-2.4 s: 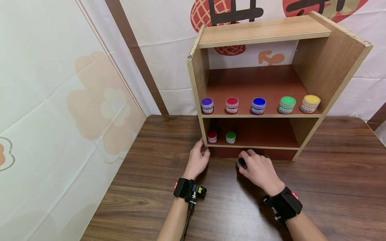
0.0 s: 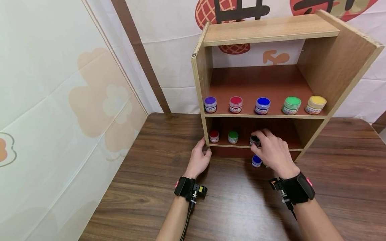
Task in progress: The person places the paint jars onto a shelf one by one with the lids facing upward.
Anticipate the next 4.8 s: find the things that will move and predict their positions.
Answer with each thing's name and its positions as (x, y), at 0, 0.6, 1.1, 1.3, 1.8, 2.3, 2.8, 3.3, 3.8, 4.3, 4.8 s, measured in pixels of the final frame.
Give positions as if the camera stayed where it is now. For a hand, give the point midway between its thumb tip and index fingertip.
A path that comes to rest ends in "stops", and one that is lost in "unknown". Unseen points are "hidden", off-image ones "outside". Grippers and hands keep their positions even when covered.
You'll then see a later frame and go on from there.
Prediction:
right hand: (244, 140) (244, 138) (244, 138) (245, 138) (256, 141) (253, 155) (247, 160) (244, 162) stops

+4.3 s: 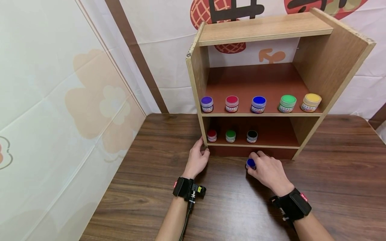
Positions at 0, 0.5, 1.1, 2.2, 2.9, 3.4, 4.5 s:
small blue paint jar: (251, 164) (251, 164) (254, 158) (271, 145) (275, 139) stops
right hand: (242, 164) (242, 163) (245, 157) (261, 144) (264, 139) (265, 138) (260, 148)

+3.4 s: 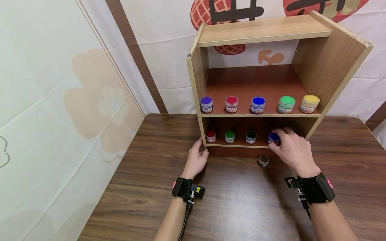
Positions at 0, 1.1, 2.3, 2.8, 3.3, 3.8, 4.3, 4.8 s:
small brown paint jar: (263, 161) (263, 161) (263, 163) (262, 165) (262, 165) (262, 165) (265, 164) (274, 158)
right hand: (263, 138) (259, 148) (253, 166) (254, 167) (254, 167) (254, 167) (255, 165) (263, 158)

